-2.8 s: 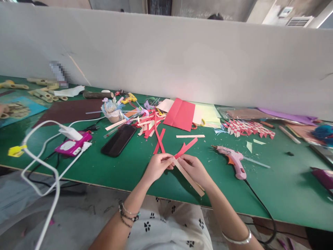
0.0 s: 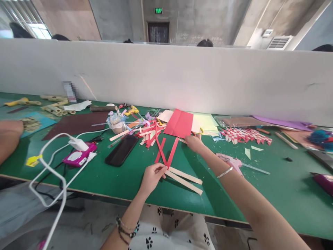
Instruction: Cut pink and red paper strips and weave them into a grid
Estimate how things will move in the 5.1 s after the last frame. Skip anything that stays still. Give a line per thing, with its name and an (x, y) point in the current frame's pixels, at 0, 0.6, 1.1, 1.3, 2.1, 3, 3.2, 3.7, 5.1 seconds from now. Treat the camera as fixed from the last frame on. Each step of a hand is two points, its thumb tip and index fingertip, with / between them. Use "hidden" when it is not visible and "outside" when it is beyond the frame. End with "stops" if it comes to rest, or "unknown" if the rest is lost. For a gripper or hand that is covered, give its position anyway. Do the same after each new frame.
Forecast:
woven red and pink paper strips: (177, 173) (169, 178) (169, 177) (169, 178) (169, 181) (173, 183) (173, 183) (179, 177) (181, 175)
pale pink paper strip: hidden (181, 159) (175, 159) (179, 159) (189, 155) (200, 161) (199, 162) (193, 171) (189, 174)
left hand: (168, 167)/(167, 172) (159, 169)/(157, 176) (161, 168)/(158, 174) (160, 169)/(157, 176) (162, 171)/(158, 179) (165, 172)/(162, 179) (166, 171)/(162, 178) (171, 164)/(169, 170) (173, 162)/(172, 166)

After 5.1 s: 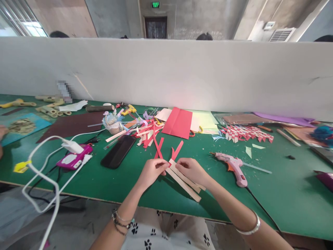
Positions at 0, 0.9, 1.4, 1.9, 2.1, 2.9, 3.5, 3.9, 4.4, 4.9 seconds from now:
woven red and pink paper strips: (178, 177) (179, 177) (180, 177) (179, 175) (178, 176) (182, 182) (182, 178) (185, 174) stops
pale pink paper strip: (186, 177) (186, 177) (186, 179) (184, 178) (184, 178) (184, 176) (185, 174) (187, 170) stops
left hand: (170, 164)/(170, 168) (170, 165)/(170, 168) (170, 165)/(170, 170) (169, 162)/(169, 168) (169, 163)/(168, 169) (171, 175)/(165, 182) (169, 216)/(175, 183) (179, 214)/(179, 182) stops
right hand: (177, 165)/(181, 172) (173, 164)/(178, 173) (172, 165)/(176, 174) (169, 168)/(171, 177) (170, 171)/(175, 180) (182, 177)/(181, 177) (182, 184)/(179, 180) (184, 176)/(179, 174) (181, 178)/(175, 175) (182, 169)/(182, 168)

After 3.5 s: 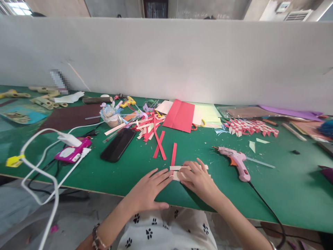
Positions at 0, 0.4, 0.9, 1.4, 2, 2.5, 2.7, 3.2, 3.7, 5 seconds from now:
pale pink paper strip: (186, 168) (188, 164) (188, 164) (188, 165) (188, 166) (189, 165) (189, 165) (190, 164) (190, 163) (189, 161)
left hand: (170, 209)/(176, 178) (180, 208)/(180, 176) stops
right hand: (184, 178)/(180, 174) (186, 170)/(180, 168) (182, 172)/(176, 169) (183, 163)/(183, 163) (186, 164)/(184, 166) (186, 164)/(183, 166) (185, 164)/(182, 166) (179, 164)/(179, 166) (178, 164)/(179, 167) (183, 161)/(185, 168)

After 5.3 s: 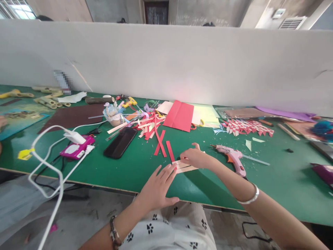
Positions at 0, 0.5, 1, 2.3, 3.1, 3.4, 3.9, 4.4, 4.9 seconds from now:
long red paper strip: (158, 137) (158, 137) (158, 137) (158, 136) (177, 143) (179, 135) (184, 141) (187, 150) (181, 149)
left hand: (177, 199)/(178, 171) (179, 200)/(178, 171) (180, 200)/(178, 171) (173, 203)/(177, 170) (174, 152)/(166, 126) (181, 123)/(189, 123) (187, 137)/(185, 148) (182, 148)/(173, 153) (180, 147)/(174, 153)
right hand: (183, 158)/(186, 165) (182, 159)/(188, 165) (189, 158)/(191, 162) (160, 147)/(162, 139) (177, 142)/(176, 143) (185, 124)/(187, 127) (190, 137)/(192, 131) (197, 156)/(197, 154) (184, 149)/(185, 157)

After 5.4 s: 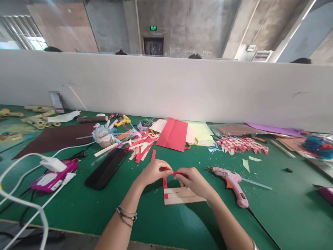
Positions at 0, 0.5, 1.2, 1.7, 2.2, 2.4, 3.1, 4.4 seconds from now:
long red paper strip: (174, 173) (175, 172) (175, 170) (178, 170) (175, 161) (176, 158) (177, 156) (184, 178)
left hand: (174, 171)/(172, 176) (173, 169)/(173, 172) (171, 164)/(173, 171) (173, 162)/(174, 171) (163, 153)/(164, 159) (161, 152)/(164, 156) (160, 151)/(163, 156) (179, 178)/(176, 188)
right hand: (177, 175)/(176, 184) (179, 175)/(178, 182) (179, 173)/(179, 183) (179, 176)/(180, 182) (185, 166)/(184, 171) (189, 161)/(188, 164) (195, 157)/(190, 161) (189, 175)/(190, 188)

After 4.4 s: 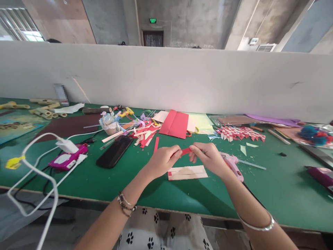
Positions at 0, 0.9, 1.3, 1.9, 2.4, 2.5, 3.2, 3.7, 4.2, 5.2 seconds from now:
long red paper strip: (186, 151) (187, 158) (193, 177) (196, 191) (207, 182) (213, 181) (208, 174) (210, 174) (205, 172) (198, 173)
left hand: (181, 151)/(179, 161) (175, 162)/(174, 174) (176, 173)/(173, 177) (179, 168)/(185, 171) (185, 177)/(190, 162) (181, 182)/(185, 162) (168, 178)/(172, 165) (177, 175)/(176, 172) (176, 171)/(175, 172) (173, 168)/(172, 169)
right hand: (190, 147)/(191, 159) (200, 149)/(202, 166) (204, 160)/(186, 182) (193, 183)/(193, 184) (202, 175)/(208, 182) (207, 173)/(211, 181) (209, 172)/(210, 176) (209, 172)/(210, 175) (204, 170)/(205, 173) (199, 169)/(197, 159)

